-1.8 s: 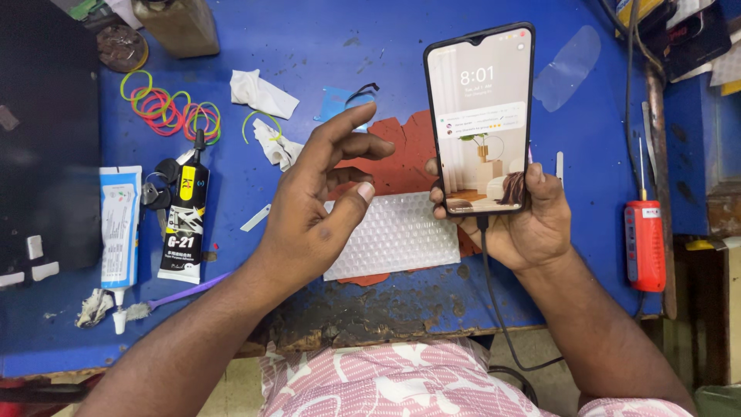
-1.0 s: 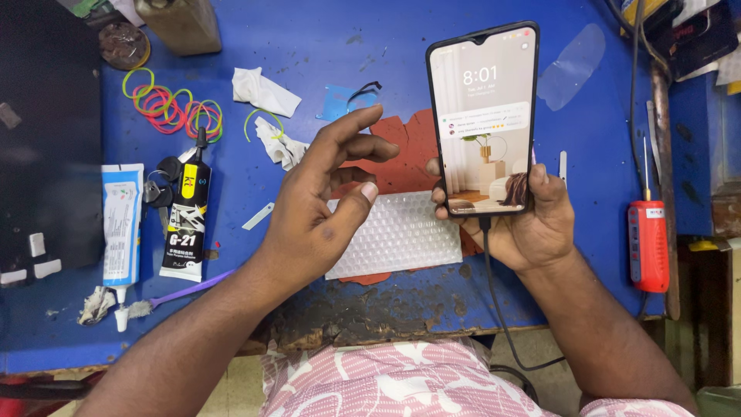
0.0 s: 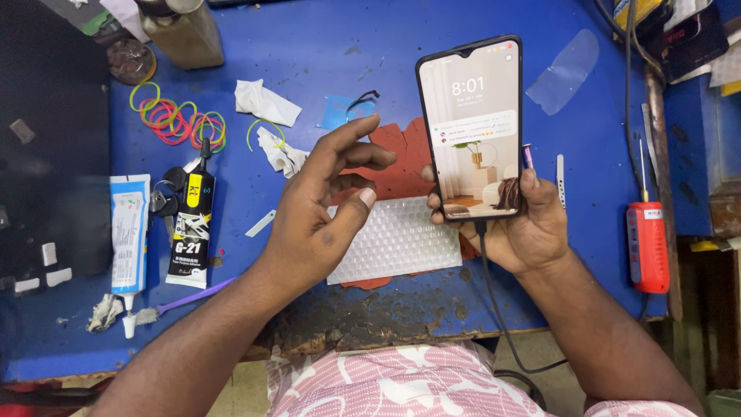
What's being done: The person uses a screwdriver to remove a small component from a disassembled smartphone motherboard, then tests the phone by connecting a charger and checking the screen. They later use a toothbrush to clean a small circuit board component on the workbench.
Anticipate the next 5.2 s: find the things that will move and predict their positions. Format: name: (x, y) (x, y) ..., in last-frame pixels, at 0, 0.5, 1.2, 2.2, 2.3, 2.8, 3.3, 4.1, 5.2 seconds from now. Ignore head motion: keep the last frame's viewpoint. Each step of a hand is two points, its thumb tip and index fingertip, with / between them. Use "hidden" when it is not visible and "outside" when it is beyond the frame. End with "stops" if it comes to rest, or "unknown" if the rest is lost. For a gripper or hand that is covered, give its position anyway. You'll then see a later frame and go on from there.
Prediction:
smartphone with exposed battery: (472, 130) (470, 130) (468, 132) (466, 131) (466, 133) (398, 165) (383, 185) (383, 186) (447, 142)
black charging cable: (499, 317) (501, 319) (503, 318) (509, 324) (507, 324) (498, 321) (499, 334) (510, 334) (500, 321)
left hand: (365, 197)/(369, 120) (365, 195)/(369, 122) (365, 194)/(369, 121) (362, 196)/(368, 126) (363, 196)/(370, 125) (383, 214)/(324, 89) (380, 217)/(339, 101) (375, 214)/(342, 107) (374, 198)/(361, 111)
right hand: (539, 174)/(451, 143) (536, 174)/(449, 146) (541, 173)/(448, 148) (535, 170)/(454, 141) (533, 171)/(453, 144) (434, 232)/(422, 163) (405, 247)/(396, 184) (404, 248)/(394, 185) (516, 175)/(438, 154)

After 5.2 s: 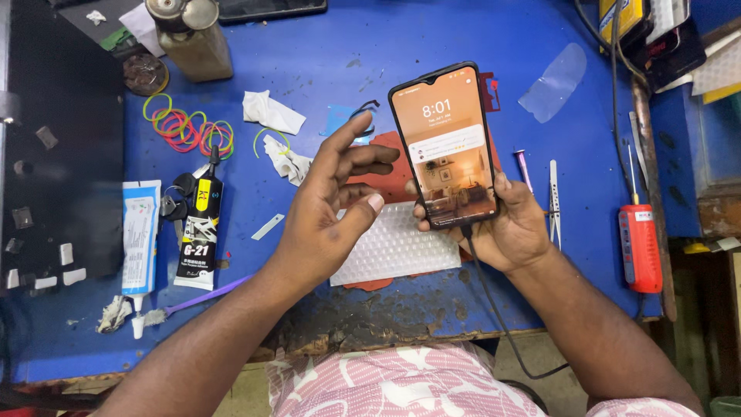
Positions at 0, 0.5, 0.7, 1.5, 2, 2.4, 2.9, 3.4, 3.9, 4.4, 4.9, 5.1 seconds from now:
smartphone with exposed battery: (446, 147) (437, 146) (434, 147) (429, 158) (381, 237) (375, 243) (382, 240) (381, 234) stops
black charging cable: (500, 319) (496, 319) (494, 318) (496, 322) (513, 332) (512, 339) (518, 331) (523, 351) (522, 350) (527, 357) (516, 322) (516, 322)
left hand: (377, 201)/(365, 118) (382, 199)/(384, 136) (387, 201)/(387, 138) (345, 171)/(338, 115) (288, 138)/(271, 91) (325, 160)/(325, 123) (410, 273)/(413, 208) (394, 277)/(423, 209) (394, 279)/(423, 209) (395, 276)/(422, 204) (401, 277)/(422, 204) (401, 275)/(420, 200)
right hand: (512, 177)/(437, 159) (502, 178)/(432, 159) (496, 177)/(427, 162) (491, 196)/(421, 176) (412, 273)/(392, 193) (409, 288)/(392, 193) (466, 241)/(471, 222) (440, 254)/(445, 242) (443, 253)/(444, 237) (435, 251)/(450, 232) (485, 206)/(486, 182) (469, 197)/(469, 168)

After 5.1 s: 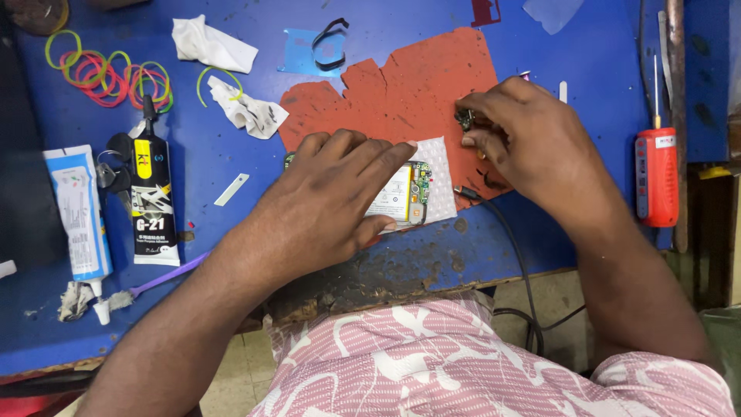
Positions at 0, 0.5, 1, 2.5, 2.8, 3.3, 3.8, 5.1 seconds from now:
smartphone with exposed battery: (359, 189) (357, 192) (351, 195) (344, 188) stops
small green circuit board: (464, 118) (465, 138) (421, 172) (428, 186) (428, 188) (428, 188) (427, 189) (428, 178)
left hand: (387, 233)/(405, 146) (391, 211)/(407, 155) (399, 174)/(398, 158) (375, 218)/(401, 187) (377, 220)/(398, 187) stops
right hand: (465, 136)/(464, 100) (493, 146)/(494, 138) (456, 176)/(459, 141) (442, 181)/(435, 170) (444, 180)/(439, 161) (443, 181)/(433, 165) (440, 183)/(432, 170) (442, 178)/(436, 159)

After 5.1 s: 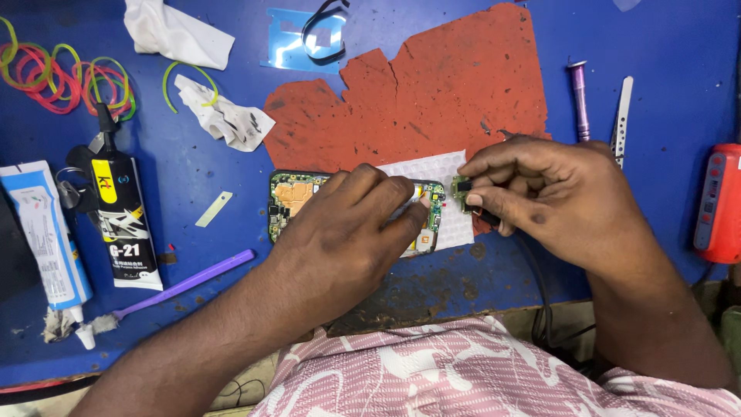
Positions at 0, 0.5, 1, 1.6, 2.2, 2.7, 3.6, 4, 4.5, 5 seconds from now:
right hand: (478, 193)/(472, 168) (482, 188)/(470, 163) (475, 201)/(465, 163) (471, 199)/(466, 169) (494, 170)/(483, 158) (493, 171)/(479, 161) (490, 177)/(479, 162) stops

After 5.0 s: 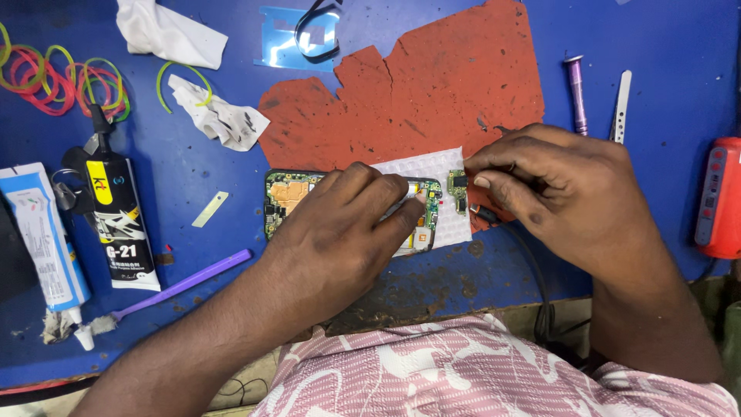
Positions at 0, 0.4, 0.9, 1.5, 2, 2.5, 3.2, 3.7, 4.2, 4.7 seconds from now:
smartphone with exposed battery: (353, 212) (354, 211) (352, 213) (329, 238) stops
small green circuit board: (457, 188) (459, 187) (458, 187) (464, 235) stops
left hand: (392, 243)/(415, 203) (393, 242)/(417, 202) (384, 240)/(410, 202) (94, 152)/(78, 139) outside outside outside outside outside outside
right hand: (488, 175)/(474, 160) (479, 183)/(470, 163) (474, 190)/(470, 160) (571, 108)/(583, 96) (575, 131)/(575, 105) (351, 279)/(349, 260) (369, 196)/(382, 199) (321, 214)/(322, 216) (336, 259)/(328, 255) (308, 302)/(291, 280)

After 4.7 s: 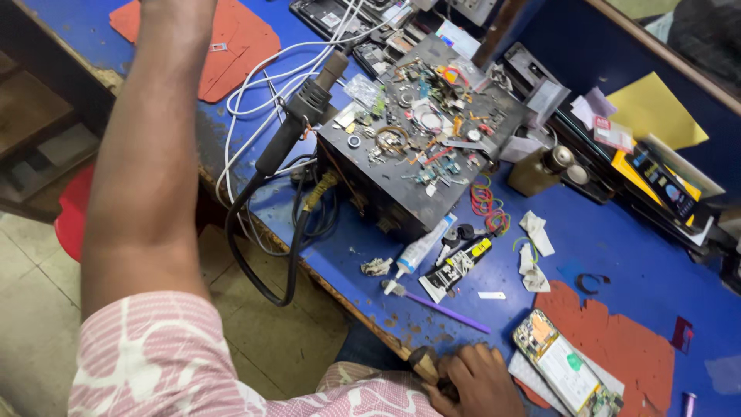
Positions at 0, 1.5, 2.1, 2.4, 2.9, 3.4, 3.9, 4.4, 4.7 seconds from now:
iridescent blue phone back cover: hidden outside (702, 349) (688, 328) (679, 312) (683, 313) (647, 298) (639, 297) (639, 300)
hollow phone mid-frame: hidden (697, 345) (688, 331) (644, 301) (657, 302) (661, 306) hidden hidden hidden
left hand: (205, 45)/(195, 44) (650, 317)/(638, 315) (672, 283)/(669, 239) (599, 218)/(632, 215) (613, 236)/(664, 243) (624, 250)/(669, 253) (617, 226)/(652, 234) (640, 242)/(657, 233) (640, 251)/(658, 244)
right hand: (431, 393)/(446, 369) outside/(709, 365) (624, 346)/(666, 315) (627, 340)/(650, 304) (575, 324)/(621, 294) (571, 322)/(619, 292) (608, 333)/(602, 314) (591, 336)/(588, 319) (592, 337)/(590, 320)

